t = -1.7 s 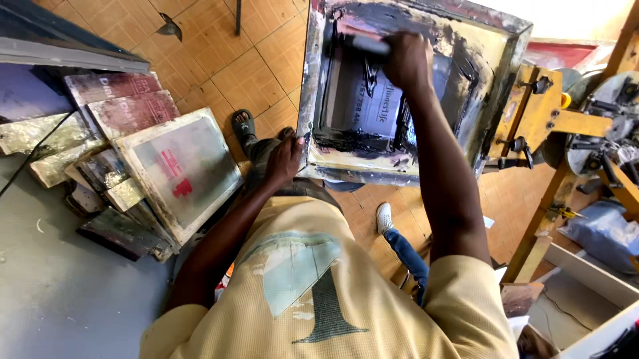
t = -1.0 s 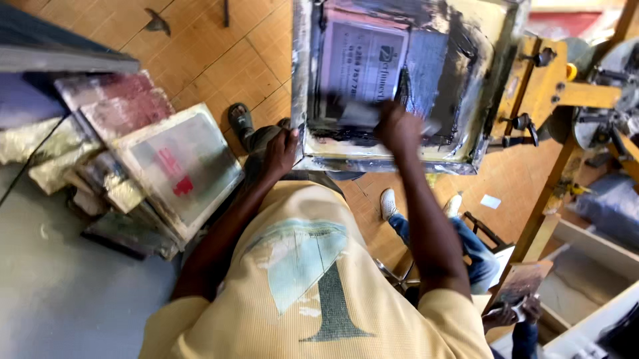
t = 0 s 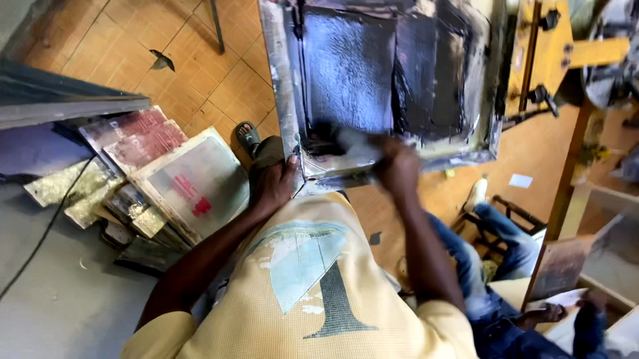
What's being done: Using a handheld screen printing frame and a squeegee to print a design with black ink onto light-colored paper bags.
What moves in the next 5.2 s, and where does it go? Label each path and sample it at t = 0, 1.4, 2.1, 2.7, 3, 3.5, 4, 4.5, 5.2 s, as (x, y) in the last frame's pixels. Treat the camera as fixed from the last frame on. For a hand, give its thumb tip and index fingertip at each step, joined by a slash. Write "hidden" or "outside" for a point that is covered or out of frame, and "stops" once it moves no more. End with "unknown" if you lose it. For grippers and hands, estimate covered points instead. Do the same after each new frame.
ink-stained screen printing frame: (387, 80) (528, 179) (495, 179) (476, 183) (480, 188) (481, 187) (477, 184) (460, 157) (464, 146)
inky squeegee: (361, 146) (612, 158) stops
light-colored paper bag: hidden (342, 57) (331, 90) (327, 88) (330, 89) (330, 85) (325, 87) (304, 92) (299, 89)
left hand: (294, 157)/(291, 184) (307, 122)/(306, 111) (297, 145)/(288, 98) (300, 143)/(290, 97) (301, 143)/(289, 97) (300, 142)/(289, 96) (300, 142)/(289, 97) (302, 146)/(292, 101) (303, 145)/(294, 101)
right hand: (384, 155)/(377, 138) (434, 349)/(448, 332) (411, 342)/(422, 335) (407, 341)/(413, 338) (417, 349)/(422, 341) (412, 345)/(419, 338) (409, 345)/(416, 338) (378, 308)/(381, 312) (379, 302)/(376, 302)

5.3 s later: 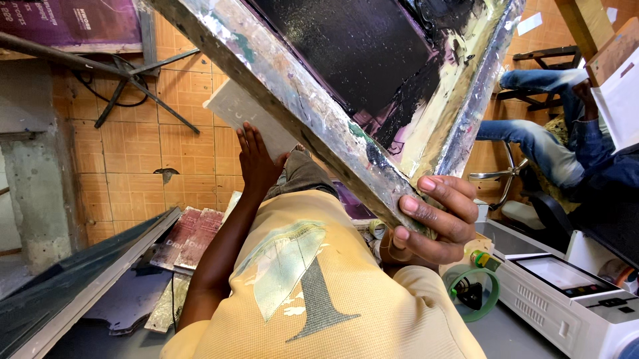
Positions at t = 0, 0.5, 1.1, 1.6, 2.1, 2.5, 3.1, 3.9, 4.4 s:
ink-stained screen printing frame: (359, 60) (364, 63) (374, 68) (374, 69) (358, 51) (334, 32) (328, 33) (318, 28) (380, 56)
light-colored paper bag: (250, 118) (251, 118) (257, 109) (259, 106) (254, 110) (252, 110) (183, 37) hidden hidden
left hand: (290, 155)/(255, 128) (289, 154)/(253, 128) (287, 154)/(253, 127) (286, 155)/(250, 127) (285, 154)/(250, 127) (284, 156)/(249, 127) (216, 104)/(192, 87) (267, 153)/(262, 147) (304, 167)/(303, 158)
right hand: (395, 234)/(394, 234) (392, 233)/(394, 235) (404, 240)/(408, 237) (413, 240)/(416, 235) (401, 237)/(404, 234) (397, 238)/(398, 236) (393, 238)/(391, 233) (404, 238)/(405, 227) (438, 259)/(441, 248)

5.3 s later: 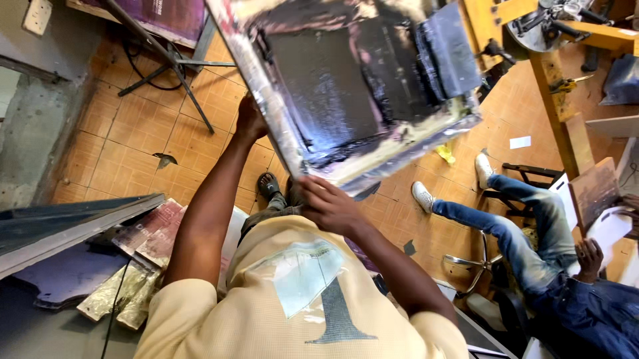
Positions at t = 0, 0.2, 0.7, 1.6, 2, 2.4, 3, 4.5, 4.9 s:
inky squeegee: (449, 52) (449, 52) (449, 52) (351, 58) (293, 72) (330, 134) (315, 109) (395, 80) (435, 48)
left hand: (284, 114)/(269, 91) (270, 130)/(260, 121) (273, 163)/(279, 172) (283, 163)/(291, 174) (282, 164)/(288, 172) (282, 164)/(287, 171) (284, 166)/(288, 176) (295, 171)/(298, 187) (298, 178)/(303, 190)
right hand: (299, 211)/(299, 209) (293, 203)/(292, 202) (300, 184)/(296, 185) (356, 75)/(356, 68) (305, 80)/(293, 80) (344, 136)/(334, 135) (324, 108)/(312, 111) (412, 92)/(410, 88) (426, 60)/(436, 37)

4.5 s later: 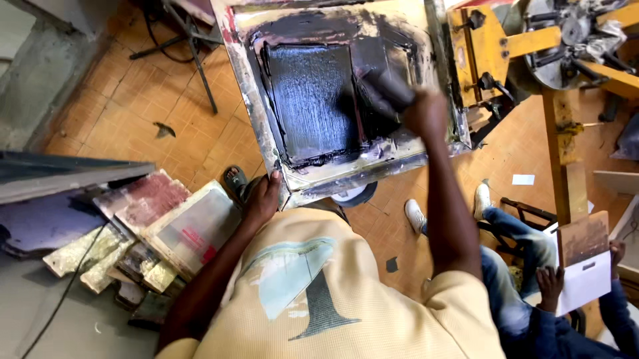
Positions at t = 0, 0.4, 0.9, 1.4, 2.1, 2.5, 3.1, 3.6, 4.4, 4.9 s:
ink-stained screen printing frame: (339, 95) (342, 92) (441, 92) (432, 85) (412, 81) (411, 89) (410, 91) (409, 93) (406, 92) (402, 88)
inky squeegee: (394, 98) (439, 73) (515, 60) stops
light-colored paper bag: hidden hidden (308, 109) (311, 107) (303, 110) (292, 112) (285, 115) stops
left hand: (276, 170)/(279, 187) (276, 177)/(282, 191) (342, 169)/(351, 183) (286, 161)/(274, 131) (282, 164)/(275, 132) stops
right hand: (409, 113)/(409, 108) (426, 83)/(439, 63) (383, 258)/(396, 254) (391, 269)/(413, 260) (373, 260)/(380, 254) (370, 257)/(372, 250) (357, 257)/(363, 256) (364, 261)/(366, 261) (361, 262)/(363, 262) (356, 262)/(363, 261)

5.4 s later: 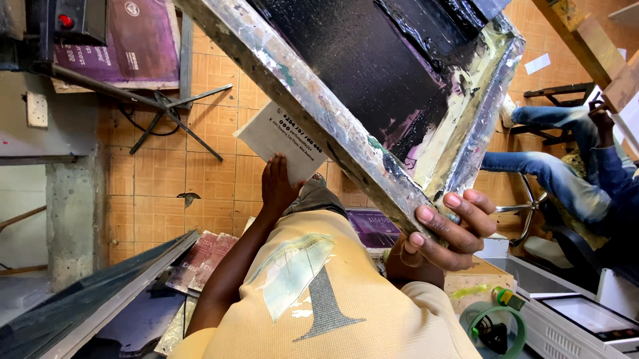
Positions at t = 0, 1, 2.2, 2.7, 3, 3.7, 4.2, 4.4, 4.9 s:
ink-stained screen printing frame: (374, 70) (376, 68) (356, 57) (363, 66) (358, 67) (373, 87) (337, 84) (320, 85) (324, 89)
light-colored paper bag: (282, 140) (277, 133) (193, 47) hidden hidden hidden hidden hidden hidden
light-colored paper bag: (577, 161) (577, 161) (577, 161) (577, 161) (577, 161) (327, 184) hidden hidden hidden
left hand: (307, 184)/(284, 158) (300, 176)/(278, 151) (247, 133)/(236, 128) (293, 175)/(291, 172) (309, 177)/(308, 179) (302, 166)/(277, 152) (269, 137)/(255, 119) (277, 147)/(272, 136) (278, 177)/(286, 185)
right hand: (407, 245)/(414, 240) (409, 239)/(414, 239) (392, 240)/(393, 242) (386, 240)/(386, 245) (382, 239)/(382, 241) (400, 242)/(396, 243) (328, 228)/(324, 228) (310, 219)/(308, 216) (307, 201)/(305, 199)

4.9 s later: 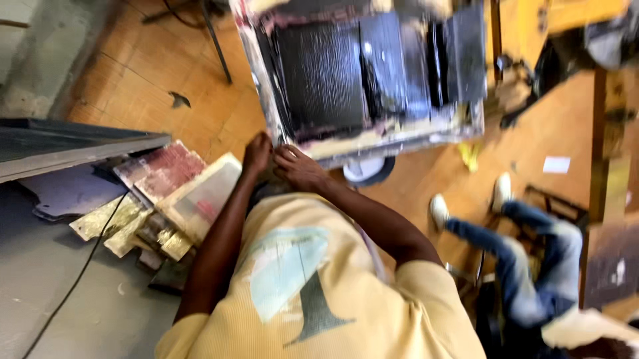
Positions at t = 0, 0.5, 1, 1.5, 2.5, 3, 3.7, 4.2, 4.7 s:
ink-stained screen printing frame: (359, 70) (359, 64) (356, 59) (355, 56) (352, 52) (349, 60) (351, 55) (352, 56) (345, 67)
inky squeegee: (463, 56) (452, 50) (313, 19) (329, 113) (316, 81) (317, 99) (305, 1) (339, 150) (448, 45)
left hand: (268, 129)/(272, 141) (275, 131)/(272, 148) (273, 129)/(273, 145) (273, 127)/(274, 142) (271, 129)/(274, 143) (270, 129)/(269, 144) (266, 139)/(276, 156) (270, 141)/(277, 160) (271, 147)/(277, 165)
right hand: (284, 167)/(283, 164) (449, 48)/(467, 46) (331, 30)/(326, 29) (331, 118)/(321, 112) (330, 81)/(329, 81) (329, 97)/(310, 92) (305, 15)/(315, 5) (343, 148)/(331, 135) (453, 63)/(455, 43)

